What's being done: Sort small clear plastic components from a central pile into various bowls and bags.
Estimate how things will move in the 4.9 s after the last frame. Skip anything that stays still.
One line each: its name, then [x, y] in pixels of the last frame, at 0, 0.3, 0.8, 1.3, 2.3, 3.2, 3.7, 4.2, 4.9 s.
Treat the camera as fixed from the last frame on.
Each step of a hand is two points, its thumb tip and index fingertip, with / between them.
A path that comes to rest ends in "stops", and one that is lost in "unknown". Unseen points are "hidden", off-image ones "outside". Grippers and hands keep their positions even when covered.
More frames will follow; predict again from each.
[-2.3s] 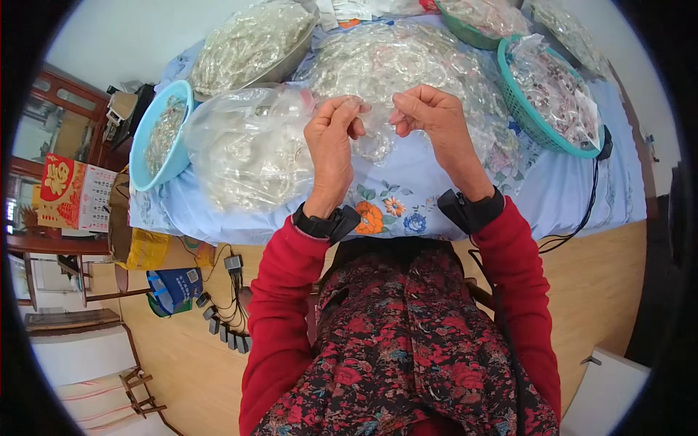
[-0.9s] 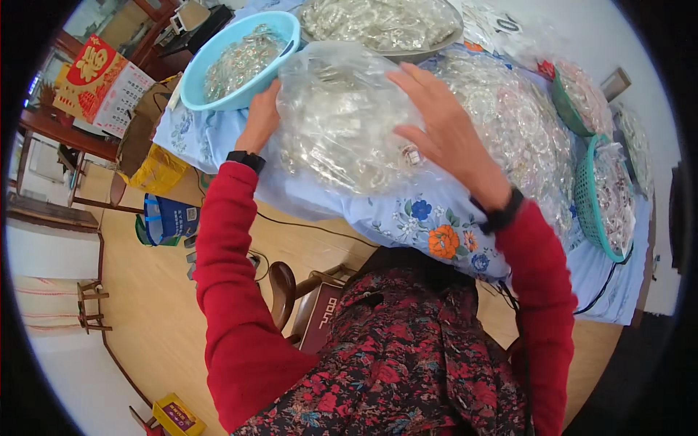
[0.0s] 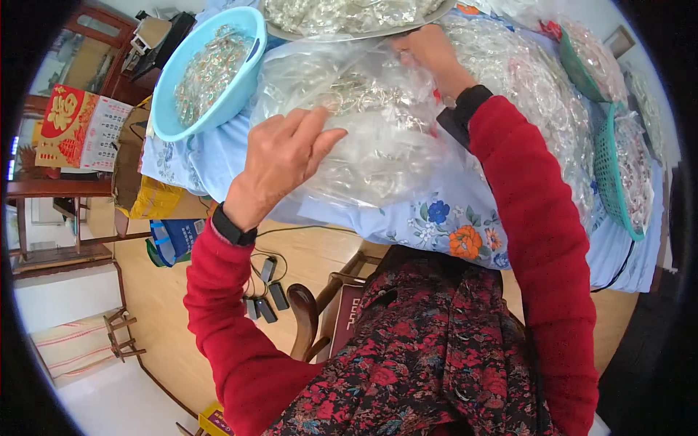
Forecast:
large clear plastic bag of bangles: [351, 122] [365, 120] [339, 124] [350, 122] [355, 127] [369, 123] [369, 123] [333, 111] [295, 112]
left hand: [336, 135]/[319, 126] [363, 92]/[358, 85] [340, 63]/[328, 59] [335, 73]/[329, 61] [348, 120]/[358, 96] [496, 195]/[506, 180] [359, 157]/[347, 165] [319, 74]/[310, 72] [271, 113]/[281, 98]
right hand: [392, 45]/[399, 45] [402, 34]/[402, 36] [368, 124]/[361, 80] [349, 209]/[332, 197] [468, 228]/[467, 210] [513, 204]/[510, 195] [516, 207]/[512, 200] unknown

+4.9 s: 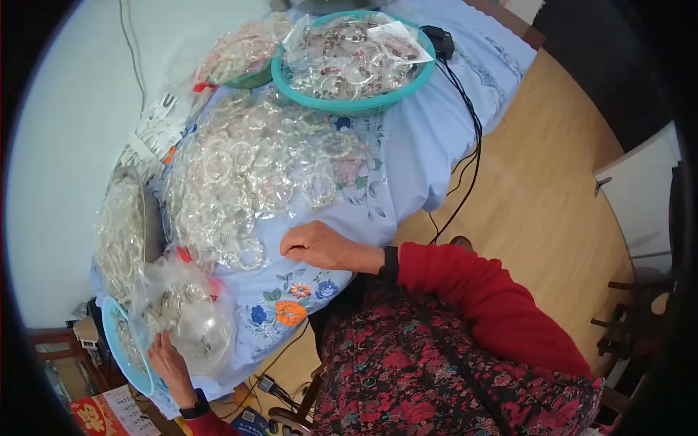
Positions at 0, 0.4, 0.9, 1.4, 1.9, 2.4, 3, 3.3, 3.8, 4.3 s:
clear bead bracelet in small pouch: [249, 253] [249, 253] [244, 248] [235, 245] [271, 230] [274, 239] [133, 218] [124, 211] hidden hidden
left hand: [164, 342]/[160, 331] [231, 274]/[230, 261] [252, 261]/[245, 250] [238, 252]/[236, 250] [246, 235]/[251, 230] [256, 229]/[263, 227] [126, 223]/[129, 222] [130, 210]/[133, 210] [163, 162]/[158, 156] [141, 193]/[125, 185]
right hand: [291, 253]/[288, 250] [294, 248]/[290, 246] [293, 254]/[289, 251] [298, 246]/[291, 242] [294, 210]/[287, 217] [290, 221]/[294, 233] [295, 212]/[293, 219] [295, 214]/[293, 221] [295, 226]/[294, 232] [298, 231]/[298, 238]

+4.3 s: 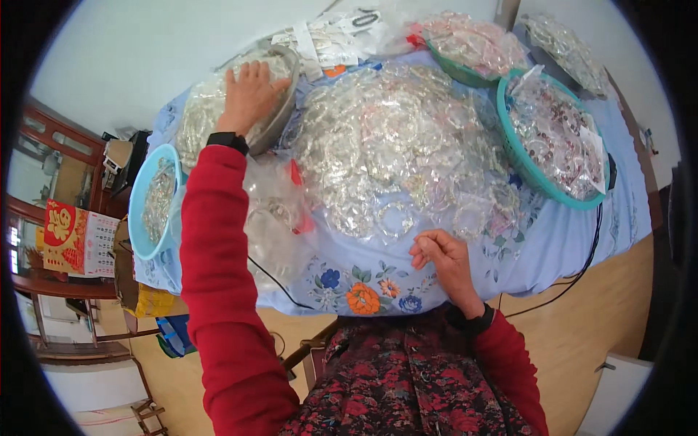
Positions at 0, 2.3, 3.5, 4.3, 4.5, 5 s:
pale pink bracelet in small pouch: hidden [366, 126] [370, 112] [421, 93] [463, 57] hidden
left hand: [282, 83]/[269, 64] [365, 116]/[365, 115] [357, 99]/[361, 97] [406, 91]/[406, 87] [455, 48]/[454, 44] [405, 55]/[408, 56]

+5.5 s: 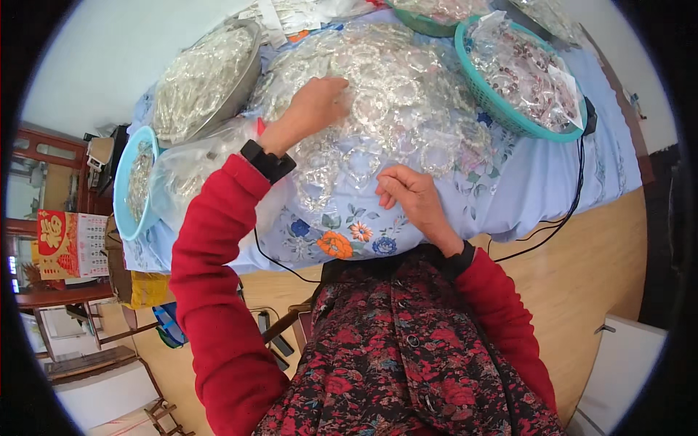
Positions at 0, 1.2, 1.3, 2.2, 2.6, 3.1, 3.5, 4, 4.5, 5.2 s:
pink bracelet in small pouch: [347, 109] [396, 148] [396, 150] [430, 53] outside hidden hidden hidden hidden hidden
white bead bracelet in small pouch: hidden hidden hidden hidden hidden hidden [417, 66] [393, 67] [358, 94] [369, 101]
left hand: [344, 100]/[346, 86] [384, 149]/[380, 143] [384, 149]/[381, 143] [356, 113]/[365, 109] [363, 119]/[373, 115] [359, 114]/[368, 110] [358, 112]/[367, 108] [340, 106]/[343, 95] [338, 103]/[339, 91] [350, 103]/[350, 95]
right hand: [385, 181]/[378, 182] [411, 151]/[404, 151] [411, 151]/[404, 151] [450, 52]/[447, 53] outside [425, 61]/[427, 41] [423, 67]/[432, 47] [405, 64]/[404, 38] [374, 98]/[376, 88] [384, 85]/[383, 86]

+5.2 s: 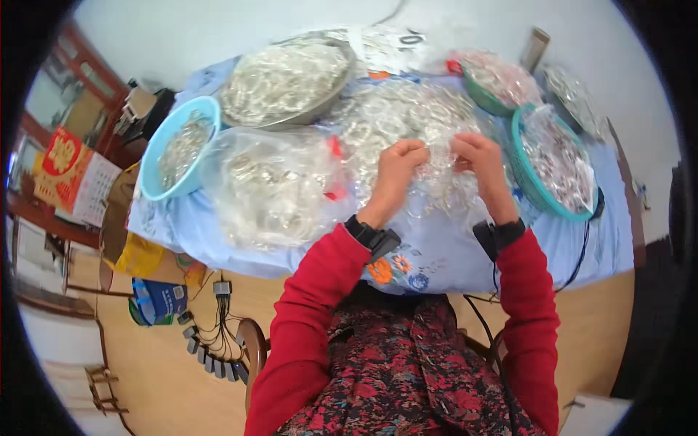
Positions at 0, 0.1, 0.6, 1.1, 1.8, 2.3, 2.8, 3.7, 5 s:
white bead bracelet in small pouch: [438, 153] [426, 133] [303, 69] hidden hidden hidden hidden hidden hidden
clear bead bracelet in small pouch: hidden hidden [369, 217] [369, 217] [369, 217] [362, 212] [367, 200] [303, 56] hidden
left hand: [422, 149]/[422, 143] [411, 132]/[412, 128] [352, 98]/[346, 93] [357, 170]/[357, 159] [399, 160]/[385, 129] [370, 159]/[366, 145] [363, 200]/[361, 189] [304, 61]/[308, 59] [377, 171]/[371, 147]
right hand: [453, 143]/[448, 144] [463, 142]/[455, 141] [463, 171]/[456, 170] [434, 205]/[427, 201] [399, 215]/[399, 198] [387, 212]/[392, 194] [385, 216]/[388, 197] [444, 193]/[436, 191] [428, 237]/[422, 237]

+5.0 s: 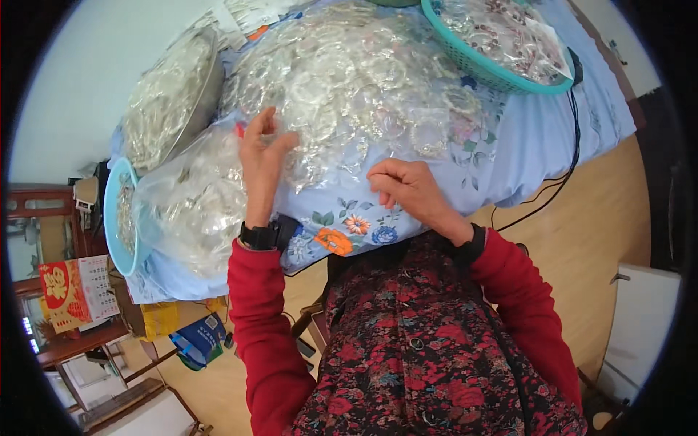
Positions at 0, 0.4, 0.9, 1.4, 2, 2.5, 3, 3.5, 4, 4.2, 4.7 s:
clear bead bracelet in small pouch: hidden hidden hidden [265, 129] [204, 95] [169, 91] hidden hidden hidden hidden hidden
shiny bead bracelet in small pouch: hidden hidden hidden hidden hidden [308, 182] [308, 182] [308, 182] [342, 154] [348, 161] [371, 156]
left hand: [289, 136]/[272, 114] [273, 135]/[268, 118] [273, 120]/[274, 115] [252, 113]/[253, 108] [183, 98]/[188, 96] [288, 154]/[270, 126] [302, 173]/[284, 138] [268, 155]/[258, 129] [316, 137]/[305, 110] [315, 142]/[311, 116] [347, 165]/[354, 160]
right hand: [374, 181]/[369, 184] [373, 179]/[367, 182] [370, 180]/[365, 184] [376, 178]/[370, 182] [377, 178]/[374, 182] [380, 175]/[376, 178] [375, 178]/[370, 182] [372, 181]/[367, 184] [385, 165]/[368, 141] [386, 155]/[382, 145] [396, 138]/[388, 135]

